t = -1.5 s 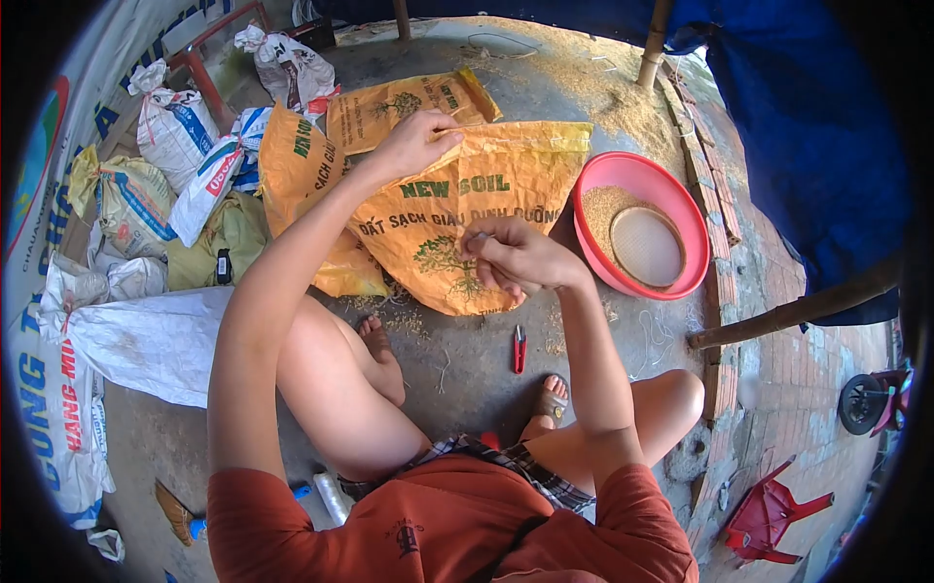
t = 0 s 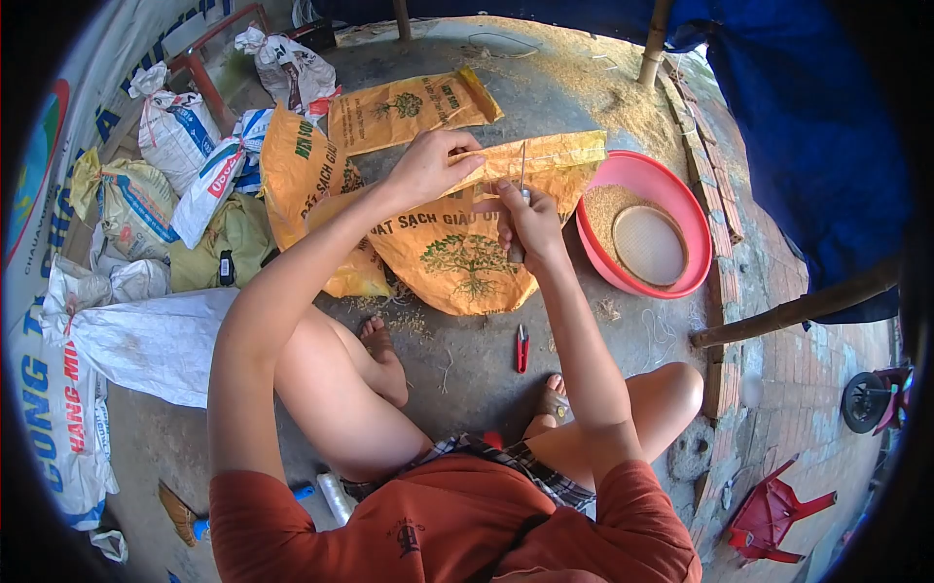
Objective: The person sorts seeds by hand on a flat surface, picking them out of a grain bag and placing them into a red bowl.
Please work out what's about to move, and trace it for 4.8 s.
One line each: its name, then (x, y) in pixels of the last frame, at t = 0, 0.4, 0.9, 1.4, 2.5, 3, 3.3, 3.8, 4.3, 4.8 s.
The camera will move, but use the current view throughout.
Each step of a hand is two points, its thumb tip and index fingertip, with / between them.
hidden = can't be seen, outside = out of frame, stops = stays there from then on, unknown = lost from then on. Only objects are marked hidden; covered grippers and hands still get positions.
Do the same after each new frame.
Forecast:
metal awl with wooden handle: (521, 195) (529, 191) (548, 187) (538, 186) (522, 196) (518, 198) (516, 200) (513, 200) (512, 203) (505, 205)
left hand: (482, 160)/(476, 155) (480, 156)/(471, 149) (490, 162)/(489, 144) (500, 176)/(499, 167) (474, 189)/(477, 187) (485, 184)/(484, 180) (486, 183)/(481, 182) (489, 185)/(485, 181) (483, 186)/(489, 184) (487, 192)/(487, 185)
right hand: (500, 181)/(489, 192) (505, 185)/(504, 189) (521, 174)/(523, 177) (518, 180)/(525, 163) (493, 185)/(492, 192) (488, 190)/(488, 200) (487, 192)/(487, 202) (482, 198)/(486, 201) stops

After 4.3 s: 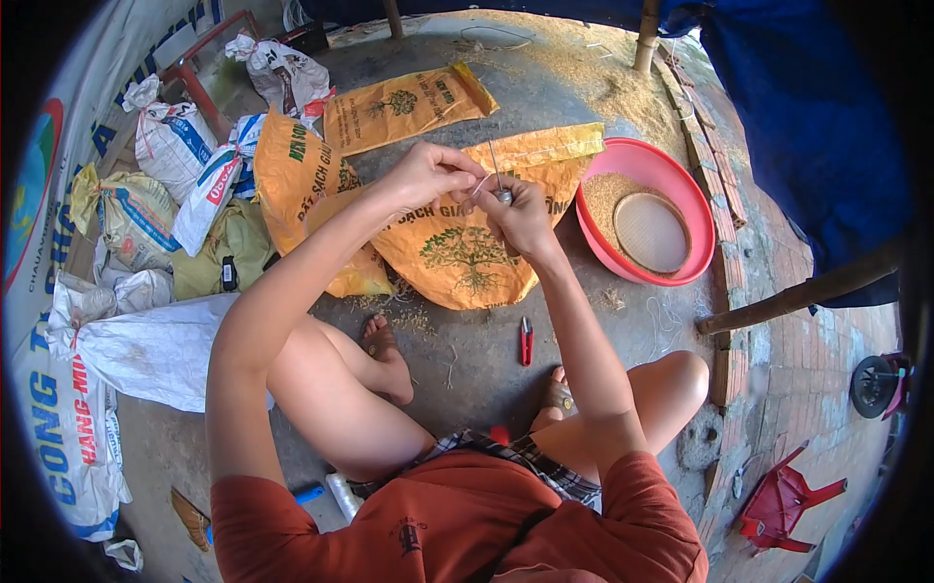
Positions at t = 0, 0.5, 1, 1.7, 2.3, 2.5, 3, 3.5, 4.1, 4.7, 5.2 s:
metal awl with wooden handle: (505, 195) (498, 198) (522, 187) (535, 186) (527, 187) (525, 187) (522, 188) (526, 189) (522, 193) (531, 187) (505, 207)
thin white plastic string: (480, 184) (485, 182) (469, 167) (494, 167) (493, 173) (486, 174) (486, 172) (492, 173) (483, 173) (479, 164) (425, 288)
left hand: (474, 179)/(480, 177) (479, 185)/(480, 178) (454, 160)/(458, 156) (475, 170)/(479, 169) (493, 189)/(483, 188) (491, 188)/(481, 191) (482, 179)/(479, 184) (472, 185)/(486, 186) (482, 190)/(477, 187) (453, 151)/(451, 156) (339, 117)/(360, 126)
right hand: (475, 192)/(473, 198) (471, 195)/(475, 198) (491, 177)/(485, 174) (506, 174)/(504, 169) (498, 176)/(497, 181) (496, 174)/(490, 179) (493, 176)/(489, 182) (497, 173)/(491, 179) (497, 173)/(486, 173) (503, 174)/(503, 168) (481, 206)/(478, 197)

